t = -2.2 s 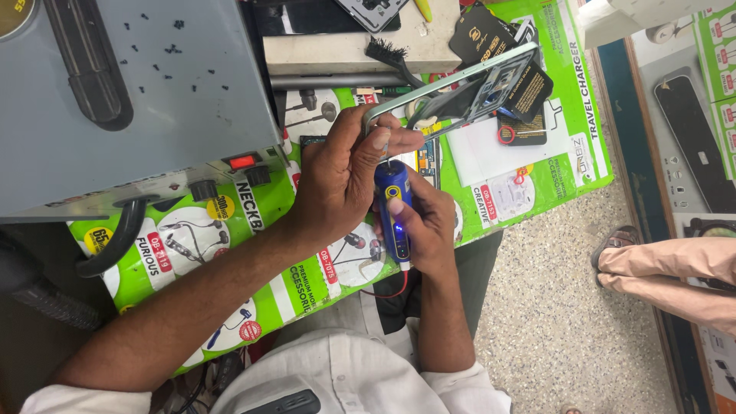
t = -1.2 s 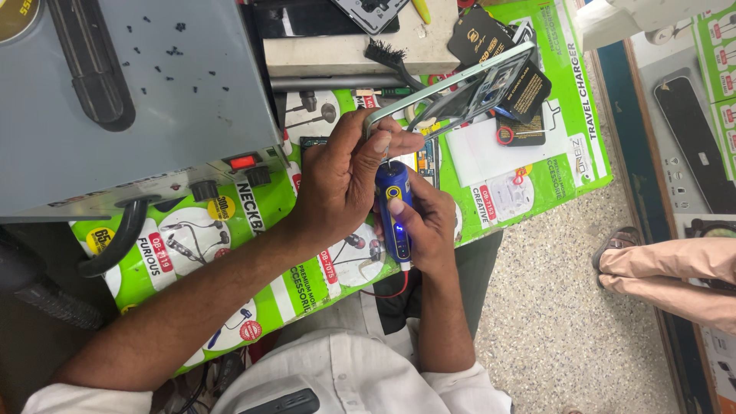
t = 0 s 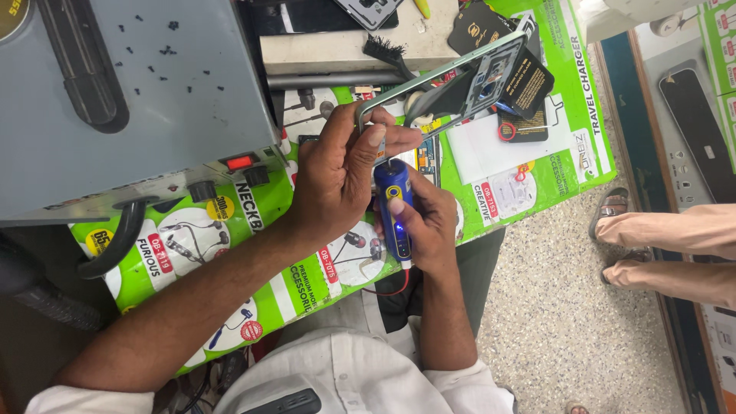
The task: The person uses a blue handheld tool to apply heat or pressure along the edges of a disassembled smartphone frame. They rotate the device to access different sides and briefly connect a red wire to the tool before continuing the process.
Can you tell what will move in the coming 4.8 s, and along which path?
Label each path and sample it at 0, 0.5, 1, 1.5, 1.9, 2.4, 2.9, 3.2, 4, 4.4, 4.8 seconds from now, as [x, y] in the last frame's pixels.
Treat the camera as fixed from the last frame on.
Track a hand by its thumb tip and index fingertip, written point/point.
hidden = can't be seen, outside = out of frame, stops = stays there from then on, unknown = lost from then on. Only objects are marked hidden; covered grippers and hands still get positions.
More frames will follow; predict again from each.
light green smartphone frame: [443, 94] [440, 94] [439, 93] [474, 125] [436, 97] [431, 96] [432, 94] [432, 95] [414, 83] [437, 94] [441, 98]
left hand: [377, 130]/[385, 121] [375, 129]/[383, 120] [374, 128]/[383, 118] [389, 162]/[398, 149] [369, 127]/[379, 120] [369, 126]/[379, 119] [368, 127]/[380, 122] [371, 130]/[382, 124] [335, 100]/[362, 104] [351, 114]/[375, 111] [358, 119]/[379, 118]

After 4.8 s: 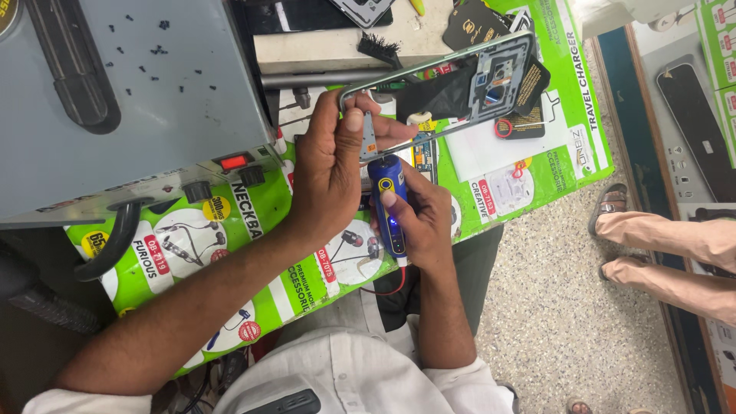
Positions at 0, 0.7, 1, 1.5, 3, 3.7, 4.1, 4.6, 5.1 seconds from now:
light green smartphone frame: [437, 94] [431, 94] [431, 96] [418, 74] [423, 90] [433, 98] stops
left hand: [352, 116]/[374, 115] [352, 120]/[373, 120] [353, 119]/[372, 119] [341, 115]/[365, 106] [357, 121]/[364, 109] [360, 127]/[371, 118] stops

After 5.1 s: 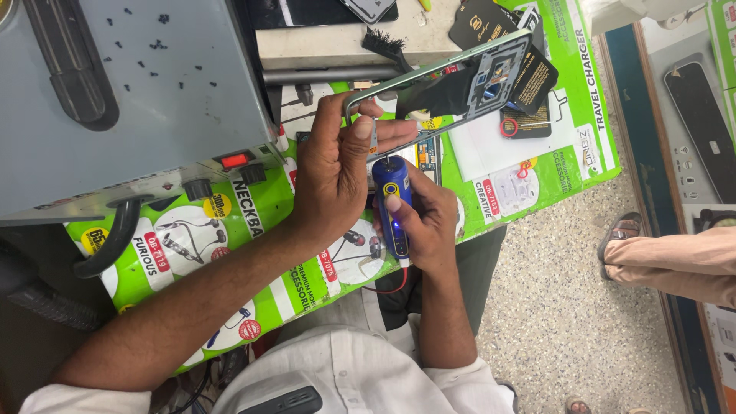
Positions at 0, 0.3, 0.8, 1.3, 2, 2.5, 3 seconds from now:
light green smartphone frame: [437, 93] [456, 113] [415, 82] [426, 100] [432, 97] [438, 105] [440, 109]
blue handheld rotary tool: [391, 207] [395, 207] [401, 204] stops
left hand: [362, 126]/[373, 114] [361, 129]/[375, 117] [340, 106]/[355, 98] [356, 119]/[366, 116] [365, 128]/[374, 110] [362, 130]/[371, 109] [369, 136]/[377, 121]
right hand: [390, 200]/[385, 162] [392, 194]/[387, 175] [399, 193]/[387, 173] [406, 192]/[394, 165] [395, 195]/[389, 165] stops

